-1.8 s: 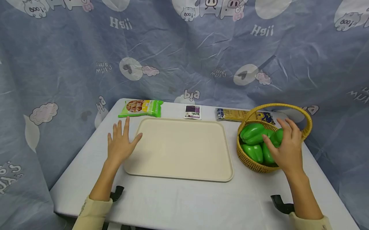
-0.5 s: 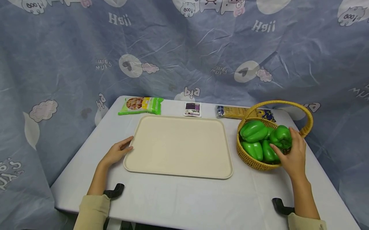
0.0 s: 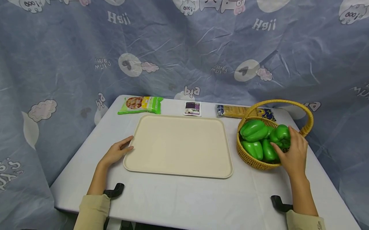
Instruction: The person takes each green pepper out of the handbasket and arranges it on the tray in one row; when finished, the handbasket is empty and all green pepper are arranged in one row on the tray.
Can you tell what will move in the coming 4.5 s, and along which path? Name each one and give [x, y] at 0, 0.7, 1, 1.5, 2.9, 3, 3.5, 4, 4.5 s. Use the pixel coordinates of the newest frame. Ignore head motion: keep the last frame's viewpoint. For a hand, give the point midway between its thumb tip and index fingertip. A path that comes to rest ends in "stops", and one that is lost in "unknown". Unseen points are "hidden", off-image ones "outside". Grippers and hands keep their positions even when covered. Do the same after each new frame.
green bell pepper: [281, 136] [279, 136] [281, 136] [271, 135] [152, 111] [151, 115] [154, 123] [151, 122] [141, 124]
right hand: [285, 136] [284, 136] [287, 138] [280, 136] [153, 110] [152, 112] [157, 117] [155, 119] [145, 121]

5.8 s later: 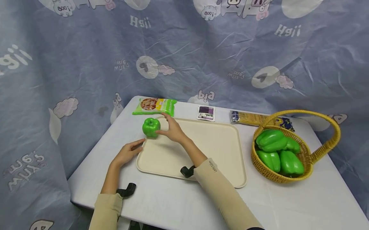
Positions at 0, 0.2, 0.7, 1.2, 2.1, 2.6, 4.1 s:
right hand: [162, 122] [170, 122] [211, 135] [280, 133] [283, 135] [280, 134] [276, 141]

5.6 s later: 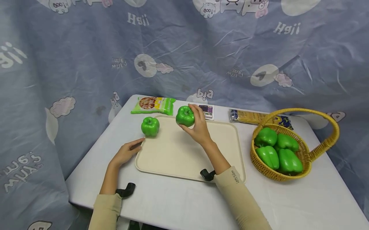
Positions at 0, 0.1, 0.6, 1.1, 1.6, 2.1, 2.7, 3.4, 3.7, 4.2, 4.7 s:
green bell pepper: [185, 116] [180, 118] [172, 127] [166, 127] stops
right hand: [188, 115] [183, 117] [174, 125] [169, 125] [170, 124] [171, 124] [172, 124] [172, 125] [175, 122] [210, 121] [267, 133]

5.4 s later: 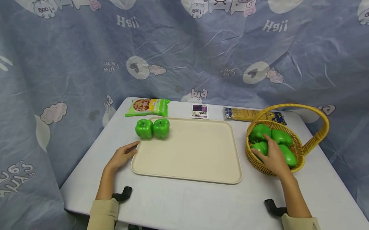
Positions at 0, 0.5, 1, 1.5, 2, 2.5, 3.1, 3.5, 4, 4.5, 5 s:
green bell pepper: [261, 149] [259, 150] [259, 149] [258, 149] [262, 150] [264, 148] [245, 141] [223, 136] [202, 132] [191, 131] [183, 129]
right hand: [264, 141] [262, 143] [262, 144] [261, 144] [265, 146] [270, 146] [251, 144] [229, 137] [207, 133] [196, 131] [186, 128]

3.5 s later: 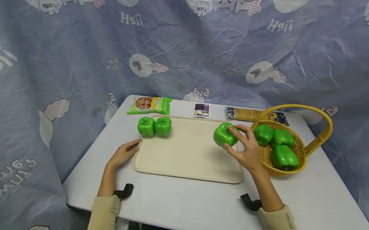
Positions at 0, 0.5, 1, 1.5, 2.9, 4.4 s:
green bell pepper: [225, 135] [204, 131] [194, 130] [185, 128] [181, 126] [180, 126]
right hand: [231, 137] [209, 132] [198, 130] [189, 127] [188, 124] [185, 126]

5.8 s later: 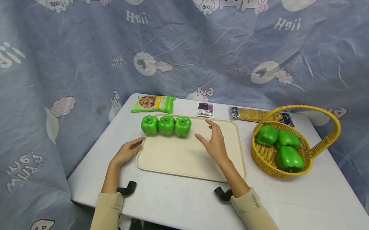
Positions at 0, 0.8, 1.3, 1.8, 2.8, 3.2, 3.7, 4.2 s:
green bell pepper: [289, 159] [286, 156] [288, 157] [286, 157] [285, 152] [267, 147] [232, 137] [211, 129]
right hand: [206, 127] [290, 145] [297, 150] [292, 153] [288, 150] [273, 148] [238, 136] [213, 127]

